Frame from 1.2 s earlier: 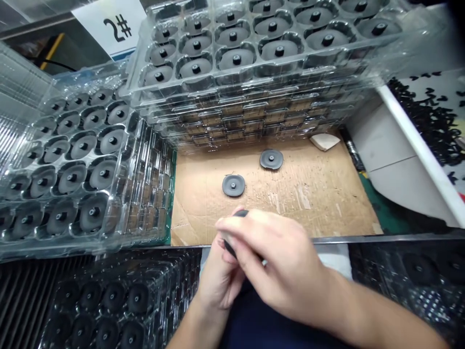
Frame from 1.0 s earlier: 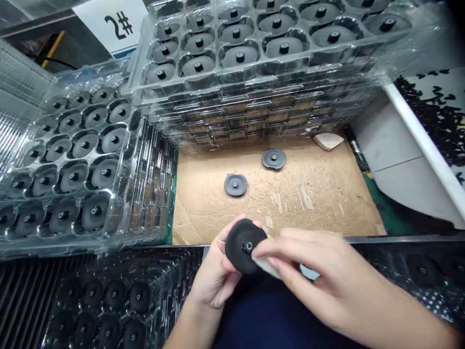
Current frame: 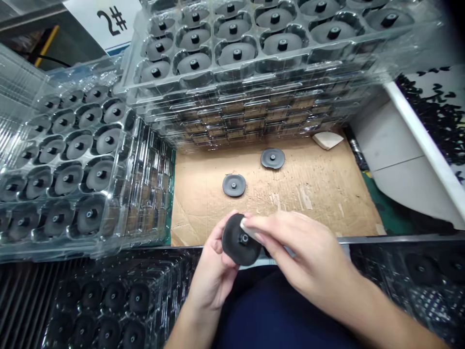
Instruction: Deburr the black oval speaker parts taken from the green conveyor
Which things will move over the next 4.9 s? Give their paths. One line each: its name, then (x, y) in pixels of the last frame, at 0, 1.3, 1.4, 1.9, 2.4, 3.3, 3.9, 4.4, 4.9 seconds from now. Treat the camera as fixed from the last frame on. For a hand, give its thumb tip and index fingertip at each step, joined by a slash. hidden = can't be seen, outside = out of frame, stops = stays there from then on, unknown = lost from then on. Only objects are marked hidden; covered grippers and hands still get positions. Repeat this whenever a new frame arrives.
black oval speaker part: (242, 239) (239, 245) (242, 244) (247, 248) (243, 240) (236, 227) (239, 238) (246, 246) (254, 255)
white wedge-shaped sponge: (248, 226) (249, 267) (244, 258) (269, 249) (234, 236) (279, 209) (244, 260) (246, 225) (262, 212)
left hand: (237, 261)/(237, 217) (249, 261)/(237, 218) (248, 258)/(239, 217) (242, 258)/(246, 216) unknown
right hand: (265, 239)/(246, 233) (241, 264)/(221, 267) (242, 261)/(220, 259) (276, 245)/(255, 242) (267, 237)/(239, 238) (276, 216)/(267, 206) (243, 249)/(221, 245) (271, 252)/(243, 244) (271, 219)/(251, 213)

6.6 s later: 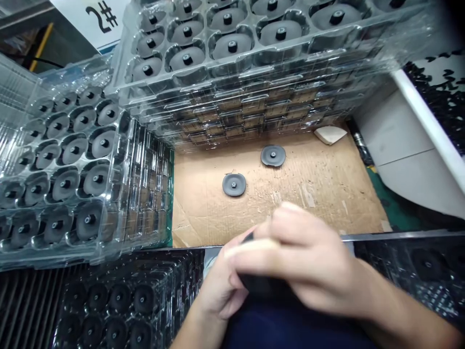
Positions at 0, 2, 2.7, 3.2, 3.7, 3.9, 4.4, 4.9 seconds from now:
black oval speaker part: (260, 268) (254, 257) (246, 244) (249, 253) (249, 256) (249, 257) (247, 241) (224, 235)
white wedge-shaped sponge: hidden (260, 210) (231, 274) (275, 260) (274, 211) (274, 201) (282, 229) (286, 226)
left hand: (252, 272)/(262, 232) (246, 262)/(253, 230) (249, 256)/(242, 220) (249, 271)/(247, 222) unknown
right hand: (264, 252)/(236, 260) (268, 217)/(249, 213) (251, 274)/(223, 262) (289, 263)/(260, 253) (255, 250)/(234, 256) (279, 203)/(264, 197) (283, 229)/(270, 219) (290, 224)/(276, 216)

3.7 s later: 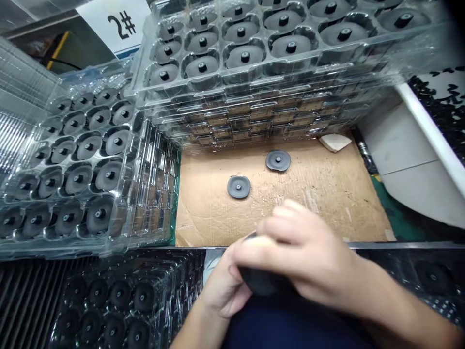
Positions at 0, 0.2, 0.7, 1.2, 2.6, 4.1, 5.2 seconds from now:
black oval speaker part: (256, 256) (256, 257) (253, 242) (231, 235) hidden (245, 255) (275, 329)
white wedge-shaped sponge: (281, 215) (281, 205) (288, 232) (293, 228) (233, 258) (285, 213) (287, 220)
right hand: (263, 249)/(241, 255) (284, 207)/(270, 200) (288, 233)/(275, 222) (294, 228)/(281, 219) (253, 273)/(229, 261) (291, 225)/(280, 216) outside/(295, 348)

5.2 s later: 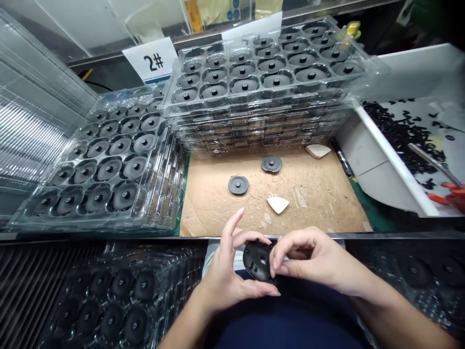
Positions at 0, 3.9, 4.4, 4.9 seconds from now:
black oval speaker part: (260, 262) hidden hidden (271, 250)

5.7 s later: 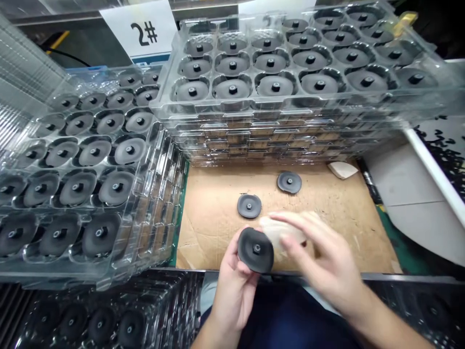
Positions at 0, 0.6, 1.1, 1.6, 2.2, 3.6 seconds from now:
black oval speaker part: (256, 250) (282, 287) (286, 313) (286, 283) (288, 282) (293, 292)
white wedge-shaped sponge: (280, 234) (315, 296) (271, 308) (346, 268) (307, 283) (314, 278)
left hand: (245, 264)/(249, 231) (269, 307)/(269, 250) (284, 304)/(297, 276) (280, 296)/(281, 254) (291, 298)/(276, 251) (306, 289)/(288, 249)
right hand: (281, 246)/(267, 231) (318, 297)/(290, 286) (306, 309)/(272, 306) (331, 276)/(313, 262) (320, 289)/(296, 282) (345, 298)/(300, 290)

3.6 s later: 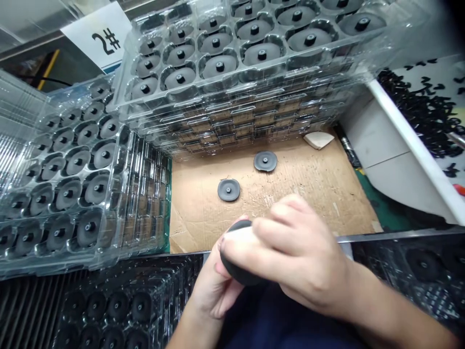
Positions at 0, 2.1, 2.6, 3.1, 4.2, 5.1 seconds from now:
black oval speaker part: (243, 253) (214, 250) (217, 255) (230, 256) (231, 267) (233, 255)
white wedge-shaped sponge: (240, 235) (260, 239) (224, 284) (240, 247) (203, 244) (233, 274)
left hand: (249, 248)/(247, 219) (191, 272)/(214, 224) (223, 266)/(217, 226) (218, 272)/(230, 224) (212, 276)/(234, 230) (228, 274)/(229, 226)
right hand: (254, 244)/(233, 247) (264, 230)/(257, 225) (218, 279)/(200, 272) (259, 255)/(237, 247) (237, 254)/(212, 246) (229, 267)/(207, 270)

